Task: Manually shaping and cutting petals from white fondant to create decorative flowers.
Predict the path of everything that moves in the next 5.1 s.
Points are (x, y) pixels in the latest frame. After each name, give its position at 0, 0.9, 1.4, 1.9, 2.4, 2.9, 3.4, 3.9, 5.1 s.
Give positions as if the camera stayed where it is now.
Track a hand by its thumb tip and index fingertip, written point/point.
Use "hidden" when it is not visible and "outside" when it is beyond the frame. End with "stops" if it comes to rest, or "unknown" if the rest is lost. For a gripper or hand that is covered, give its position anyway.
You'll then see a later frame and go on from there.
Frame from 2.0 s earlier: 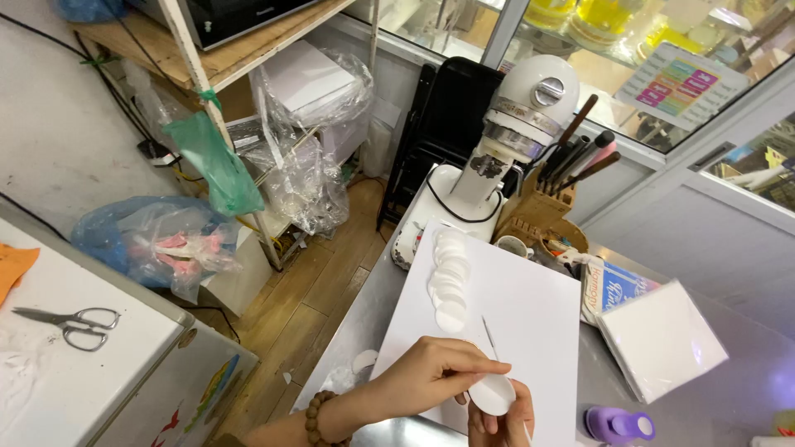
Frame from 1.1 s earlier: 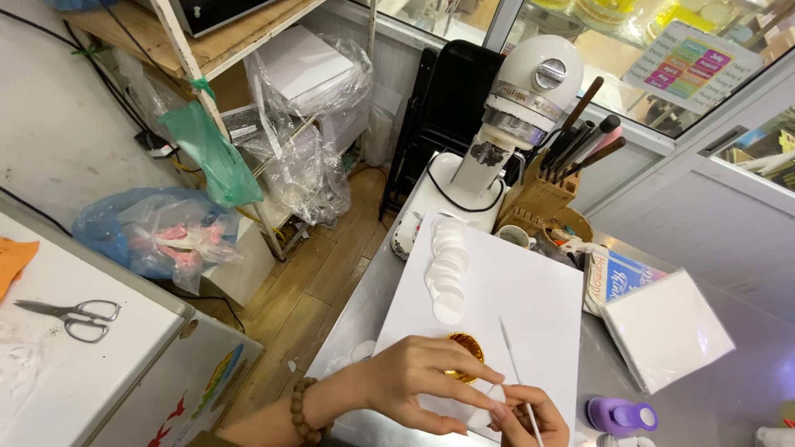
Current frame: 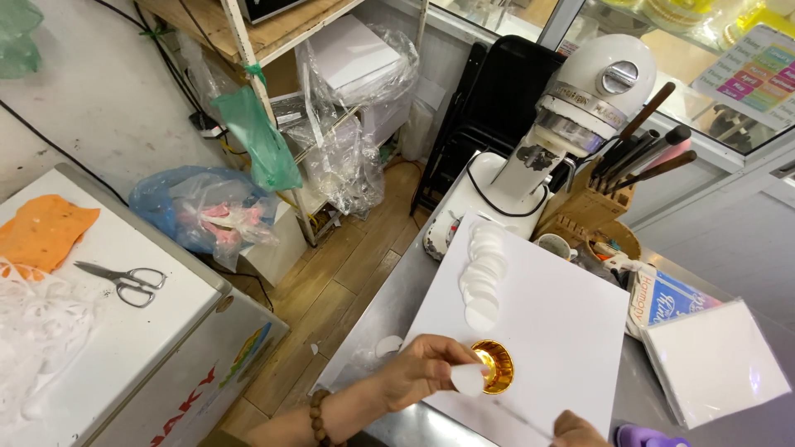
thin white paintbrush: (528, 423) (530, 415) (537, 405) (525, 407) (525, 406) (559, 420) (559, 411) (561, 408) (552, 400)
folded white petal cluster: (468, 379) (480, 398) (500, 422) (488, 416) (488, 415) (514, 410) (514, 376) (522, 366) (533, 402)
white round petal cutout: (481, 315) (481, 315) (481, 315) (481, 315) (481, 315) (488, 327) (515, 340) (524, 368) hidden
left hand: (451, 365)/(471, 362) (465, 412)/(484, 376) (486, 443)/(501, 398) (474, 442)/(486, 409) outside/(487, 417) (482, 321)/(486, 309) (498, 334)/(495, 328) (511, 366)/(511, 365) (500, 394)/(523, 342)
right hand: (543, 440)/(559, 444) (548, 443)/outside (518, 422)/(511, 415) (500, 419)/(498, 416) (498, 418)/(498, 416) (526, 419)/(528, 419) (524, 390)/(527, 386) (529, 378)/(531, 375) (542, 403)/(538, 404)

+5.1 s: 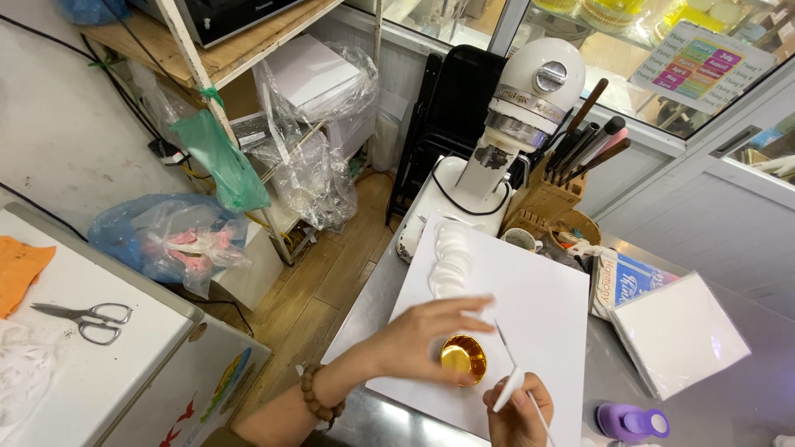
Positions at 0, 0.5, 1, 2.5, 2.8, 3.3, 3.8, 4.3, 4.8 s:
thin white paintbrush: (525, 385) (529, 404) (548, 408) (526, 411) (560, 403) (551, 402) (541, 402) (547, 407) (547, 391)
folded white petal cluster: (508, 389) (492, 393) (461, 364) (496, 412) (529, 404) (503, 365) (495, 356) (503, 358) (496, 374)
white round petal cutout: hidden hidden hidden hidden (456, 316) (489, 335) (494, 353) hidden hidden
left hand: (469, 381)/(487, 329) (478, 426)/(493, 369) (454, 391)/(474, 340) outside/(492, 371) (460, 334)/(463, 312) (483, 330)/(478, 329) (490, 349)/(482, 351) (495, 355)/(491, 356) (491, 380)/(484, 350)
right hand: (516, 389)/(514, 390) (526, 394)/(505, 376) (519, 373)/(510, 376) (512, 435)/(513, 435) (540, 411)/(543, 412) (513, 376)/(521, 376) (503, 367)/(511, 366) (502, 374)/(512, 374) (497, 381)/(508, 371)

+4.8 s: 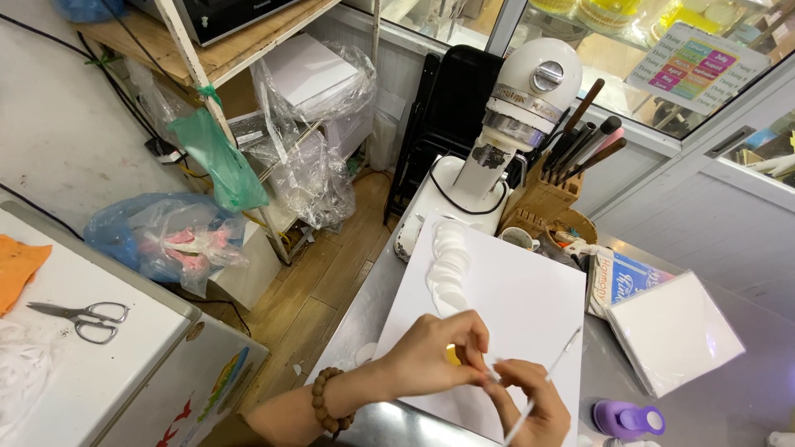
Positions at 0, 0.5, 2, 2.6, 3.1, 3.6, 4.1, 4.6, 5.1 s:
thin white paintbrush: (542, 389) (553, 400) (516, 335) (562, 383) (549, 380) (556, 386) (531, 386) (525, 384) (518, 382)
folded white petal cluster: (492, 372) (492, 393) hidden hidden hidden hidden hidden hidden hidden
layered white petal cutouts: hidden hidden (450, 305) (491, 355) (489, 378) (501, 383) (487, 360) (495, 368) (493, 371)
left hand: (487, 378)/(479, 348) (479, 386)/(486, 367) (439, 292)/(457, 282) (476, 333)/(493, 324) (480, 374)/(490, 357) (470, 346)/(474, 333) (475, 354)/(491, 339) (481, 355)/(515, 338) (480, 351)/(502, 338)
right hand: (493, 379)/(504, 369) (508, 391)/(515, 382) (482, 350)/(496, 331) (521, 373)/(528, 365) (503, 375)/(514, 360) (516, 384)/(525, 381) (512, 373)/(511, 364) (521, 383)/(499, 356) (529, 389)/(502, 375)

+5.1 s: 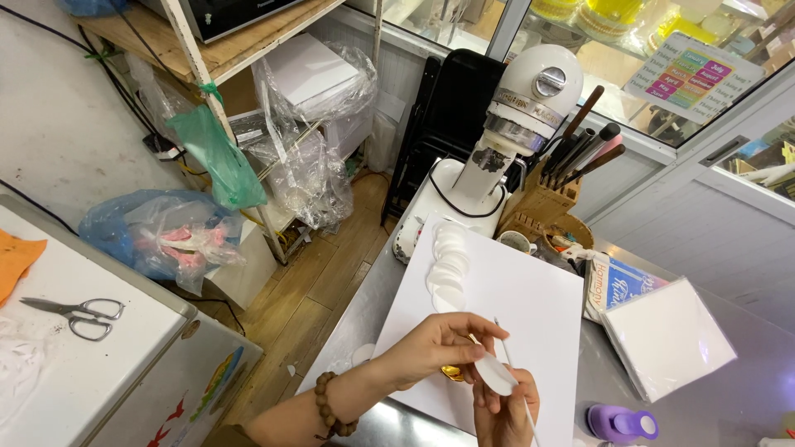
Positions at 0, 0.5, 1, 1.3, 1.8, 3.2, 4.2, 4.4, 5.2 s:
thin white paintbrush: (518, 385) (539, 396) (529, 400) (529, 402) (534, 403) (487, 436) (557, 426) outside outside
folded white petal cluster: hidden hidden hidden hidden hidden (528, 407) (528, 406) (545, 425) (482, 428)
layered white petal cutouts: (494, 374) (484, 389) (489, 383) (494, 385) (484, 412) (451, 403) (441, 381) (450, 392) (480, 427)
left hand: (482, 353)/(504, 341) (487, 379)/(494, 358) (483, 381)/(484, 354) (481, 377)/(484, 371) (465, 429)/(471, 400) (433, 386)/(454, 384) (426, 375)/(445, 358) (437, 383)/(451, 363) (466, 441)/(479, 415)
right hand: (529, 392)/(503, 378) (504, 400)/(494, 392) (492, 387)/(492, 387) (507, 384)/(504, 378) (498, 402)/(500, 391) outside/(509, 444) (533, 415)/(541, 405) (553, 424)/(558, 423) outside/(486, 441)

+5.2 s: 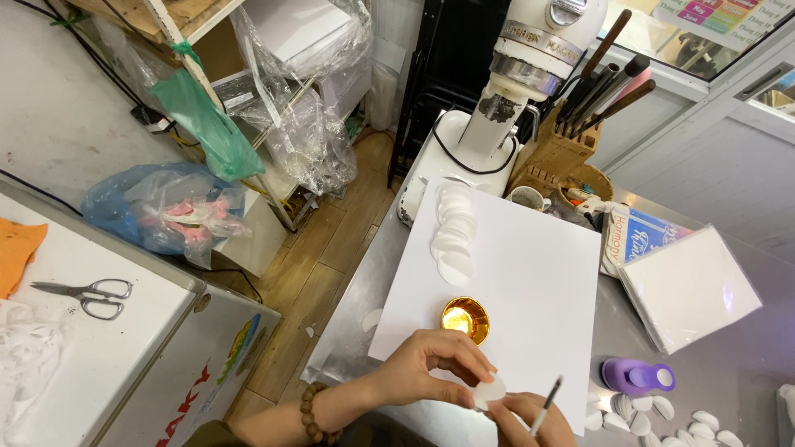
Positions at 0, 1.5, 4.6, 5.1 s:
thin white paintbrush: (540, 416) (513, 358) hidden hidden
folded white petal cluster: (489, 392) (441, 340) hidden hidden
left hand: (471, 409)/(485, 382) (430, 333)/(440, 327) (465, 427)/(471, 424) (464, 285)/(465, 282)
right hand: (495, 410)/(494, 404) (493, 326)/(487, 340) unknown

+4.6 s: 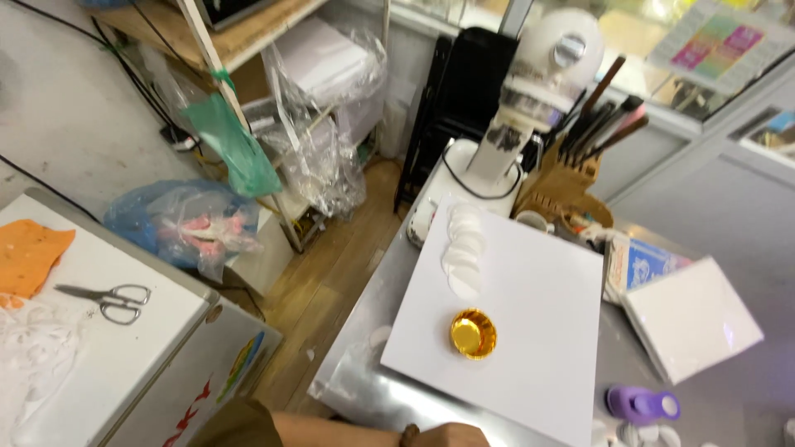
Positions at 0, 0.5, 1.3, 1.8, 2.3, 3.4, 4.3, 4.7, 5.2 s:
thin white paintbrush: hidden hidden (560, 374) (564, 368) (564, 370) (527, 369) (533, 397) (572, 375) (568, 376)
folded white petal cluster: hidden hidden (516, 355) (522, 339) (516, 348) (504, 385) (503, 392) (539, 336) (527, 307)
white round petal cutout: hidden hidden (493, 298) (519, 338) hidden hidden hidden hidden hidden
left hand: outside (478, 310)/(479, 307) (489, 290)/(485, 286) (516, 334)/(509, 332) (520, 345)/(519, 336) (510, 363)/(519, 359) (484, 424)/(515, 379) (467, 313)/(460, 290) (473, 306)/(465, 299)

